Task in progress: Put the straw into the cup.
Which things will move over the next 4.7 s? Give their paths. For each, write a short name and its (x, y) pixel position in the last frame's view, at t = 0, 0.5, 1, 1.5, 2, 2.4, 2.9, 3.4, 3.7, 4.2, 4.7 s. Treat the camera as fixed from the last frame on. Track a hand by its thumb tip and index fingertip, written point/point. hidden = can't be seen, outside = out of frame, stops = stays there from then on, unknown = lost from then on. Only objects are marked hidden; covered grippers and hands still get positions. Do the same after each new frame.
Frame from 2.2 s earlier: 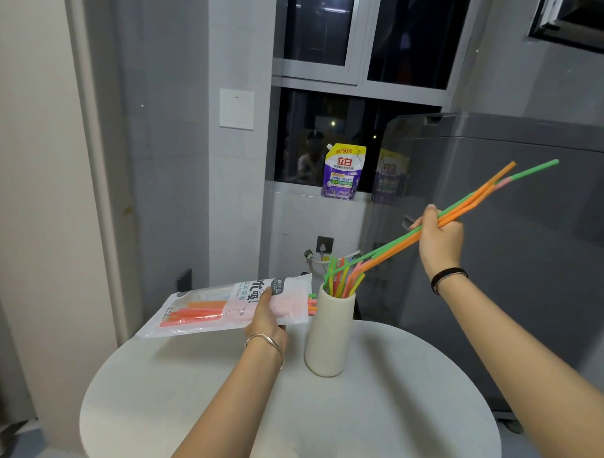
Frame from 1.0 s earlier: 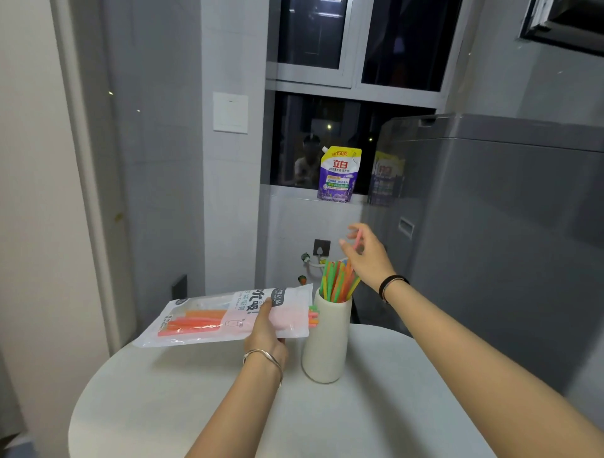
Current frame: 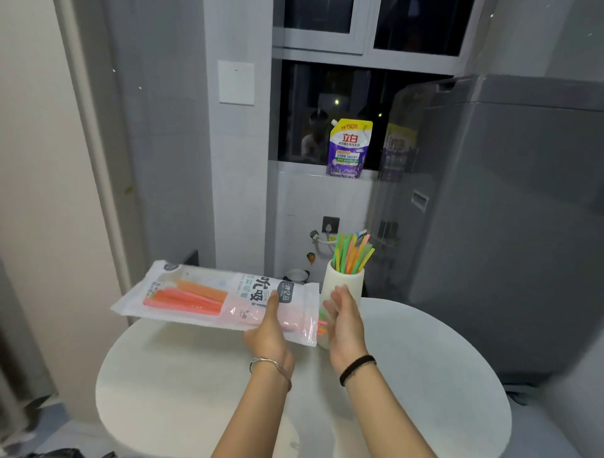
plastic straw wrapper: (225, 300) (202, 279) (203, 325) (202, 323) (227, 315) (239, 305) (240, 289) (232, 287) stops
bunch of mostly green straws: hidden (244, 306) (277, 320) (298, 314) (334, 312) (370, 302) (439, 220) (383, 210) (369, 221) (350, 247) (350, 247)
left hand: (277, 293)/(266, 295) (268, 291)/(251, 288) (249, 307)/(243, 307) (245, 301)/(240, 301) (266, 299)/(261, 298) (281, 290)/(277, 290) (280, 277)/(276, 275) (273, 275)/(267, 274) stops
right hand: (339, 287)/(330, 285) (309, 316)/(301, 322) (336, 294)/(336, 304) (344, 293)/(335, 296) (359, 288)/(345, 299) (347, 280)/(335, 291) (419, 202)/(402, 227) (357, 210)/(357, 233) (345, 218)/(350, 226) (343, 217)/(364, 175) (339, 229)/(352, 202)

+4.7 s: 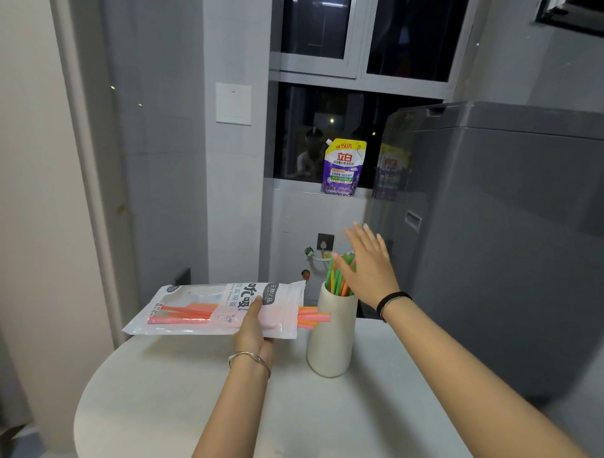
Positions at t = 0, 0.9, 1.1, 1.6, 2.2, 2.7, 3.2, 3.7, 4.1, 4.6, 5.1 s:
plastic straw wrapper: (221, 310) (204, 305) (190, 314) (211, 320) (227, 322) (228, 321) stops
bunch of pink and orange straws: (253, 316) (246, 315) (280, 316) (329, 317) (355, 314) (415, 247) (389, 227) (367, 226) (360, 234) (351, 258) (345, 276)
left hand: (263, 297)/(257, 294) (255, 297)/(244, 300) (242, 301)/(234, 302) (255, 305)/(250, 304) (271, 310)/(265, 309) (268, 303)/(262, 302) (268, 301)/(262, 301) (263, 301)/(255, 300) stops
right hand: (333, 250)/(346, 223) (316, 312)/(312, 317) (344, 300)/(341, 307) (361, 294)/(354, 304) (353, 290)/(349, 303) (391, 232)/(382, 252) (371, 213)/(364, 237) (347, 218)/(347, 245) (336, 235)/(339, 253) (333, 261)/(329, 247) (336, 256)/(330, 234)

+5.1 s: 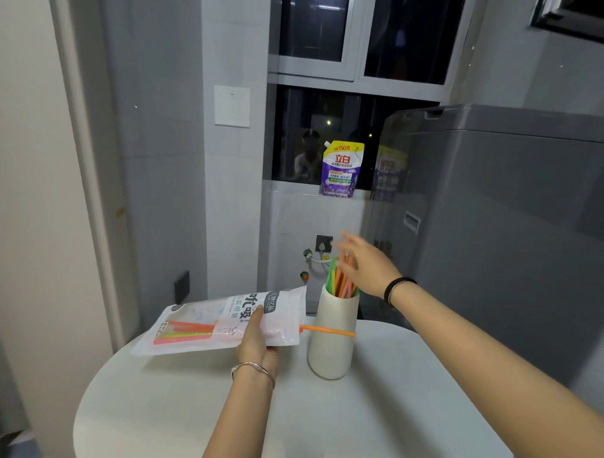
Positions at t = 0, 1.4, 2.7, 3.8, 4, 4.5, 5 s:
plastic straw wrapper: (226, 321) (245, 287) (227, 340) (225, 330) stops
bunch of red-orange straws: (226, 330) (268, 310) (348, 345) (377, 224) (371, 224) (358, 250) (343, 276)
left hand: (267, 305)/(258, 304) (292, 317)/(280, 312) (274, 326)/(264, 326) (267, 310)/(261, 311) stops
right hand: (336, 258)/(330, 236) (308, 346)/(295, 341) (321, 325)/(314, 338) (362, 219)/(369, 243) (353, 228)/(363, 248) (337, 249)/(351, 260) (339, 255)/(333, 246)

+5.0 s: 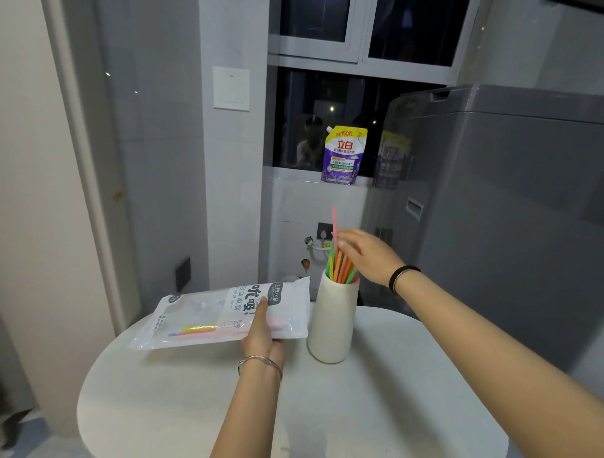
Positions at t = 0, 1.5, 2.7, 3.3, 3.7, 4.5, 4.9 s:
plastic straw wrapper: (226, 314) (255, 256) (203, 306) (210, 313) (226, 307) stops
bunch of yellow, blue and pink straws: (226, 329) (272, 302) (360, 324) (385, 287) (398, 224) (354, 241) (345, 251)
left hand: (270, 296)/(263, 296) (293, 295)/(277, 285) (235, 305)/(243, 305) (238, 309)/(245, 306) (251, 303)/(254, 300) stops
right hand: (339, 241)/(333, 232) (294, 343)/(284, 345) (363, 304)/(352, 316) (375, 262)/(367, 284) (383, 207)/(377, 232) (338, 226)/(328, 227) (337, 213)/(360, 169)

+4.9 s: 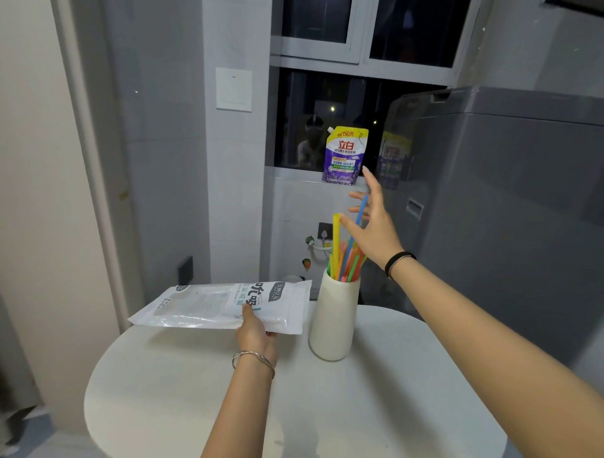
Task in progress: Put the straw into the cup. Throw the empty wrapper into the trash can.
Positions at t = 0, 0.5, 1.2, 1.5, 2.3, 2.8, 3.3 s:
plastic straw wrapper: (227, 306) (227, 306) (234, 304) (252, 293) (258, 363) (199, 366) outside
bunch of yellow, blue and pink straws: (346, 249) (344, 264) stops
left hand: (252, 300)/(254, 298) (252, 300)/(254, 299) (257, 296)/(259, 295) (264, 289)/(264, 289) (244, 324)/(225, 281) (188, 376)/(189, 337) outside
right hand: (339, 213)/(362, 170) (333, 247)/(338, 193) (337, 252)/(347, 226) (350, 242)/(357, 223) (278, 349)/(282, 309) (241, 331)/(240, 342) (147, 371)/(160, 357)

